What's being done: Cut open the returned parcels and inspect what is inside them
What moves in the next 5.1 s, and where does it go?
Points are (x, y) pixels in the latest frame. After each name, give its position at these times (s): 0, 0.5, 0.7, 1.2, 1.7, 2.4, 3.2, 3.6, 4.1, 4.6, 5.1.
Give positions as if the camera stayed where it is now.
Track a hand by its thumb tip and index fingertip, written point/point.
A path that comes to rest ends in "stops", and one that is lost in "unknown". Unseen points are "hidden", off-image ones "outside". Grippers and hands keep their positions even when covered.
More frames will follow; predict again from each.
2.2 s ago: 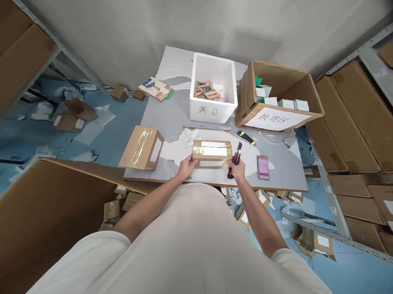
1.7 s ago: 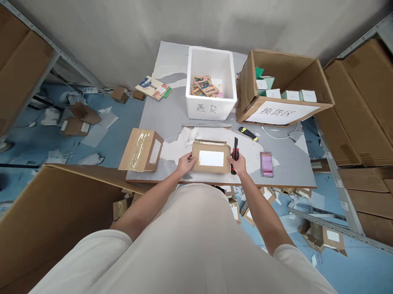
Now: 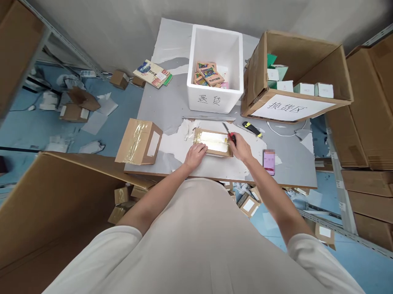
red and black utility knife: (232, 138) (216, 142) (217, 143) (240, 146) (253, 155) (243, 159) (240, 166) (237, 169) (238, 161) (238, 146) (233, 151)
left hand: (206, 152)/(209, 150) (206, 153)/(208, 150) (205, 153)/(209, 151) (206, 153)/(208, 151) (207, 156)/(208, 150) (212, 155)/(210, 130) (212, 156)/(210, 129) (212, 156)/(210, 129) (201, 138)/(198, 127) (195, 150)/(194, 153) (197, 155)/(195, 158)
right hand: (230, 142)/(229, 135) (217, 145)/(205, 139) (218, 145)/(207, 140) (241, 150)/(228, 145) (254, 162)/(253, 149) (243, 159)/(240, 149) (242, 168)/(240, 159) (239, 173)/(237, 163) (237, 158)/(240, 152) (237, 144)/(239, 140) (230, 149)/(233, 145)

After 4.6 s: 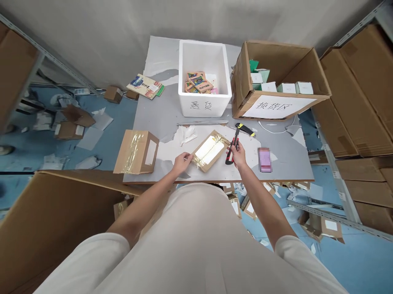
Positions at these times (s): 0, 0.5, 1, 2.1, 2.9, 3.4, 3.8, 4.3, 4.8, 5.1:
red and black utility knife: (233, 147) (230, 152) (228, 152) (230, 148) (228, 164) (225, 173) (229, 166) (238, 167) (233, 156) (221, 149)
left hand: (192, 155)/(192, 158) (194, 159)/(192, 162) (198, 168)/(194, 171) (193, 164)/(183, 157) (201, 169)/(195, 144) (202, 167)/(195, 144) (202, 167)/(195, 143) (203, 164)/(194, 141) (203, 170)/(204, 158) (200, 170)/(203, 160)
right hand: (232, 145)/(234, 140) (225, 151)/(228, 146) (219, 154)/(225, 147) (229, 149)/(230, 147) (229, 170)/(228, 158) (228, 177)/(226, 164) (234, 173)/(233, 160) (240, 172)/(244, 159) (234, 161)/(238, 151) (209, 153)/(207, 140)

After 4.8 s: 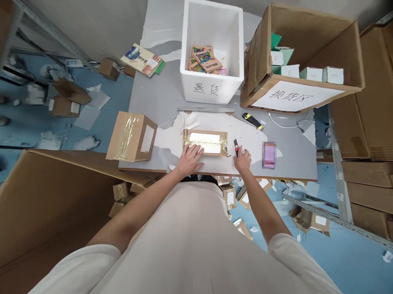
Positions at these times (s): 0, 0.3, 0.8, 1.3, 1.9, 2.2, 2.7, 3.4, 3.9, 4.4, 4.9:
small cardboard parcel with white labels: (206, 143) (203, 143) (205, 140) (205, 140) (204, 144) (206, 142) (208, 145) (207, 144) (211, 141) (211, 137) (208, 137)
red and black utility knife: (238, 151) (241, 161) stops
left hand: (203, 163)/(205, 150) (199, 161)/(204, 152) (199, 163)/(204, 153) (192, 159)/(194, 133) (191, 154)/(191, 134) (189, 154)/(193, 134) (191, 154)/(191, 134) (189, 143)/(191, 134) (217, 155)/(212, 142) (227, 154)/(223, 153) (211, 169)/(213, 163)
right hand: (236, 154)/(242, 144) (211, 145)/(210, 130) (212, 126)/(215, 126) (213, 150)/(207, 141) (216, 156)/(213, 158) (221, 154)/(216, 151) (224, 157)/(221, 159) (220, 155)/(218, 154) (231, 148)/(224, 146) (228, 147)/(230, 149) (233, 139)/(233, 142)

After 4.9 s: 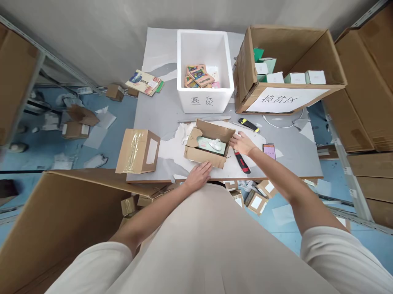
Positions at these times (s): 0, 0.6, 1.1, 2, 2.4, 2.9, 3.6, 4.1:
small cardboard parcel with white labels: (208, 145) (212, 145) (208, 147) (202, 140) (199, 133) (207, 128) (204, 129) (204, 129)
green and white product box: (211, 145) (211, 145) (211, 145) (216, 141) (209, 111) (220, 156) (216, 157) (215, 157)
left hand: (213, 174)/(215, 168) (195, 138)/(194, 125) (200, 152)/(191, 129) (204, 153)/(188, 134) (206, 141)/(185, 127) (201, 139)/(189, 126) (223, 169)/(215, 148) (222, 169)/(216, 149)
right hand: (231, 144)/(232, 147) (229, 157)/(227, 151) (233, 162)/(226, 150) (199, 145)/(195, 139) (219, 122)/(223, 113) (226, 164)/(226, 159) (222, 163)/(220, 156) (221, 163)/(219, 156)

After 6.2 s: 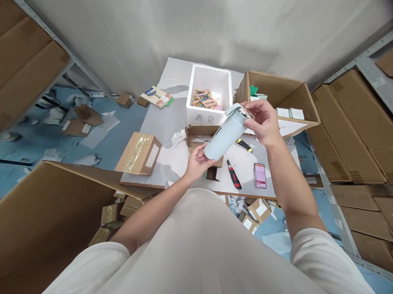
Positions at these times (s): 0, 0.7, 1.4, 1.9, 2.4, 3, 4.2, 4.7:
light blue thermos bottle: (226, 133) (222, 139) (225, 139) (226, 140) (226, 140) (227, 144) (213, 172) (214, 169)
left hand: (215, 162)/(208, 145) (205, 155)/(212, 152) (202, 154)/(213, 155) (211, 167)/(207, 156) (213, 167)/(206, 154) (215, 173)/(209, 154) (213, 180)/(211, 164) (212, 181)/(206, 158)
right hand: (246, 124)/(245, 110) (235, 121)/(233, 109) (243, 122)/(237, 112) (247, 128)/(236, 112) (243, 128)/(239, 110) (244, 129)/(240, 120) (212, 175)/(211, 173) (218, 175)/(221, 166)

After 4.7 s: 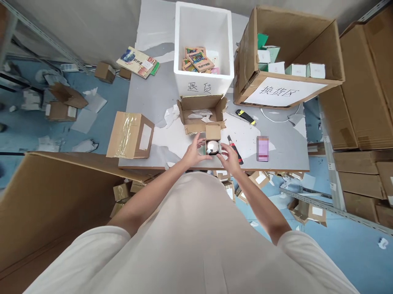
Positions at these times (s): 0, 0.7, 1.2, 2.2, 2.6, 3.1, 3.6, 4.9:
small cardboard parcel with white labels: (202, 114) (202, 114) (202, 114) (201, 119) (200, 116) (202, 114) (201, 117) (266, 220)
green and white product box: (212, 145) (212, 146) (211, 149) (350, 41) (296, 56) (275, 57) stops
left hand: (211, 160)/(204, 136) (213, 159)/(207, 143) (213, 160)/(209, 142) (195, 138)/(197, 128) (194, 136)/(194, 127) (192, 139)/(188, 127) unknown
right hand: (218, 154)/(220, 144) (220, 142)/(216, 138) (212, 157)/(213, 151) (363, 57)/outside (290, 60)/(302, 54) unknown

